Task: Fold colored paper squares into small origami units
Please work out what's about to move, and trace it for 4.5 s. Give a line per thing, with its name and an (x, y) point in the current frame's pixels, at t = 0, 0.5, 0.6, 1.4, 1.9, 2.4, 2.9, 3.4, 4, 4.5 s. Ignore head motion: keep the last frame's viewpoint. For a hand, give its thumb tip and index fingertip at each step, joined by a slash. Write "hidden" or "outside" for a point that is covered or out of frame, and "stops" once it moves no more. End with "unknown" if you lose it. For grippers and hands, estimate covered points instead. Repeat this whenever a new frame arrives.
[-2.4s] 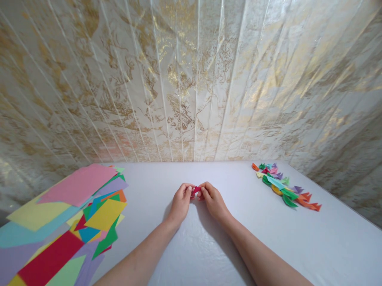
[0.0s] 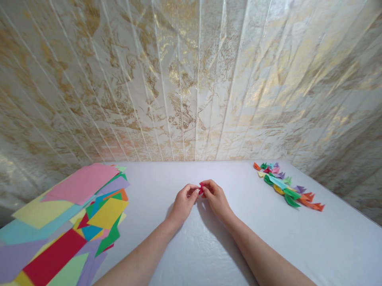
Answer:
left hand: (200, 191)/(200, 190) (199, 190)/(200, 191) (199, 190)/(200, 191) (197, 191)/(197, 193) (194, 186)/(192, 189) (197, 189)/(193, 191) (198, 188)/(194, 190) (198, 190)/(195, 189) (195, 189)/(194, 189) (193, 189)/(193, 186)

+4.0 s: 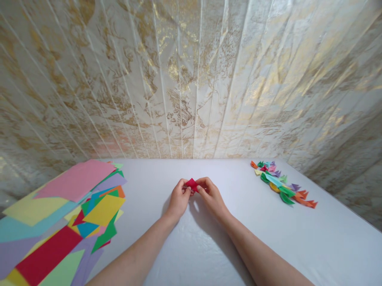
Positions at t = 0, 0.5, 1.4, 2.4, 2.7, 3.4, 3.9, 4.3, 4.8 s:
right hand: (199, 187)/(196, 185) (200, 186)/(196, 185) (201, 186)/(195, 188) (201, 191)/(197, 186) (204, 188)/(203, 177) (201, 191)/(197, 179) (198, 188)/(199, 184) (198, 187)/(199, 191) (198, 188)/(198, 192)

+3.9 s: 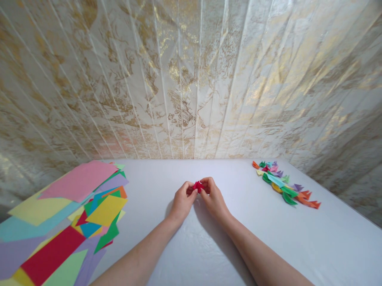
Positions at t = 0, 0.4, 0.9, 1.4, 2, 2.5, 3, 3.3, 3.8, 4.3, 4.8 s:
right hand: (200, 188)/(200, 185) (200, 188)/(201, 191) (200, 188)/(199, 192) (200, 190)/(198, 193) (200, 190)/(198, 192) (200, 189)/(199, 192) (201, 187)/(201, 190) (199, 188)/(198, 187) (200, 186)/(202, 188) stops

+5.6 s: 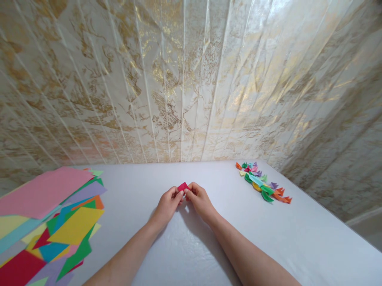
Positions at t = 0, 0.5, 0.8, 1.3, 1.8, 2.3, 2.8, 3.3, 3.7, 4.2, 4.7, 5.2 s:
small red folded paper: (183, 188) (183, 190) (183, 188) (186, 195) (182, 193) stops
right hand: (184, 190)/(187, 195) (186, 186)/(186, 196) (187, 188)/(187, 195) (185, 189)/(187, 192) (186, 189)/(187, 194) (185, 188)/(185, 196) (189, 188)/(187, 184) (187, 192)/(183, 189) (186, 192)/(184, 192) stops

